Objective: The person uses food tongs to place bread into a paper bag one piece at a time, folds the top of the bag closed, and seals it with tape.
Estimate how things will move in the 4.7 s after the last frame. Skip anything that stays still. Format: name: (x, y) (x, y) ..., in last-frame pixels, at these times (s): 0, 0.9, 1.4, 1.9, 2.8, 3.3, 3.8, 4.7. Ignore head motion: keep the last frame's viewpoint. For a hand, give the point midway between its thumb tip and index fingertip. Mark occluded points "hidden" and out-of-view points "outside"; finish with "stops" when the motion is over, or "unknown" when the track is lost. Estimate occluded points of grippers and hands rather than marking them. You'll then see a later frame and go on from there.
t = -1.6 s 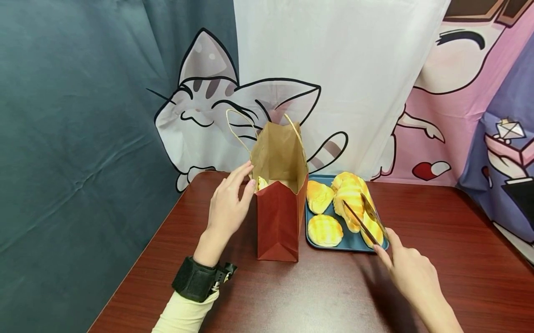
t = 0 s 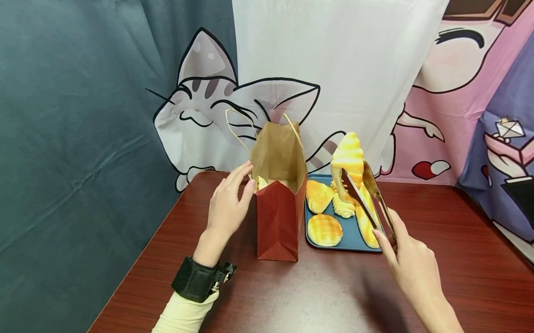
metal food tongs: (369, 201) (337, 181) (324, 183) (322, 188) stops
large striped croissant: (348, 164) (309, 133) (297, 138) (295, 144) (295, 149) stops
right hand: (372, 220) (342, 200) (327, 202) stops

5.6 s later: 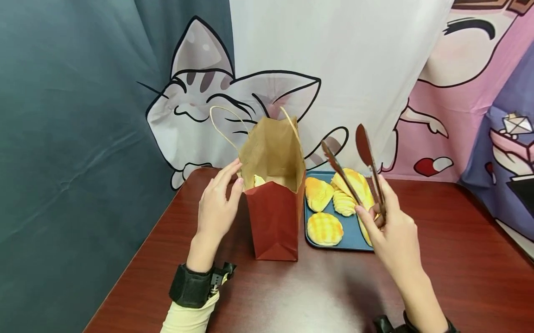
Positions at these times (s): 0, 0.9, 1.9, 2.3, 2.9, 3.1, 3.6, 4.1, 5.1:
metal food tongs: (360, 179) (375, 196) (371, 205) (370, 204) (370, 197) (373, 194) (374, 185) (377, 179) (377, 172)
oval golden bread: (349, 182) (349, 182) (349, 182) (349, 183) (348, 173) (348, 167) (346, 151) (344, 141) (340, 122)
right hand: (360, 193) (380, 208) (375, 219) (373, 219) (371, 209) (371, 206) (373, 201) (374, 198) (376, 197)

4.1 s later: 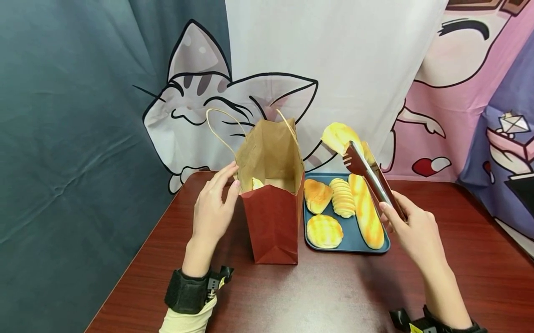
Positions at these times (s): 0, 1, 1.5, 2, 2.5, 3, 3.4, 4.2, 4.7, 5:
metal food tongs: (375, 179) (376, 172) (373, 172) (361, 175) (348, 179) (337, 184) (330, 188) (320, 191) stops
oval golden bread: (342, 141) (338, 121) (330, 118) (316, 118) (302, 124) (288, 133) (283, 136) (273, 142) stops
right hand: (374, 199) (375, 197) (372, 199) (366, 202) (356, 206) (346, 211) (340, 213) (330, 214) stops

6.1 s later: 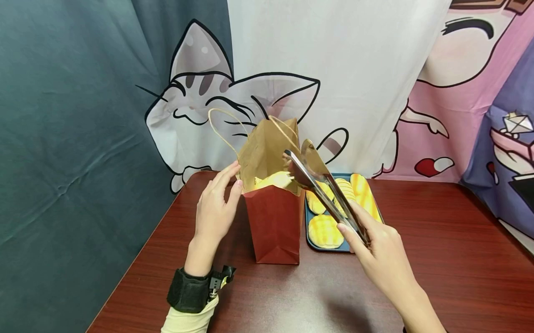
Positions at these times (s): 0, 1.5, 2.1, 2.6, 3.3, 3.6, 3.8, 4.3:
metal food tongs: (323, 190) (378, 178) (378, 188) (377, 195) (379, 206) (380, 210) stops
right hand: (336, 213) (382, 195) (381, 201) (381, 212) (384, 222) stops

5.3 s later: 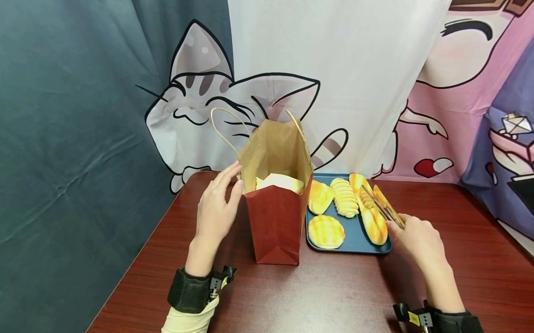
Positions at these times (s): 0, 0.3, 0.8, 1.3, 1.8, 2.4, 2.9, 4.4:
long baguette loaf: (369, 209) (368, 212) (368, 212) (367, 211) (368, 205) (365, 200) (362, 201) (361, 191)
right hand: (387, 220) (385, 224) (385, 227) (385, 226) (386, 218) (384, 211) (381, 214) (375, 217)

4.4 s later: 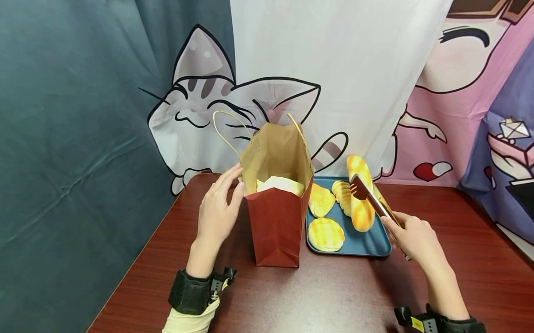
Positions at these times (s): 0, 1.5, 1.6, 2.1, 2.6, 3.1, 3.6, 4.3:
metal food tongs: (376, 202) (374, 196) (374, 196) (374, 194) (372, 194) (370, 195) (369, 193) (369, 189)
long baguette loaf: (360, 193) (358, 187) (358, 187) (358, 185) (356, 185) (355, 187) (353, 184) (351, 181)
right hand: (375, 220) (374, 213) (374, 213) (374, 212) (372, 212) (371, 213) (369, 212) (368, 208)

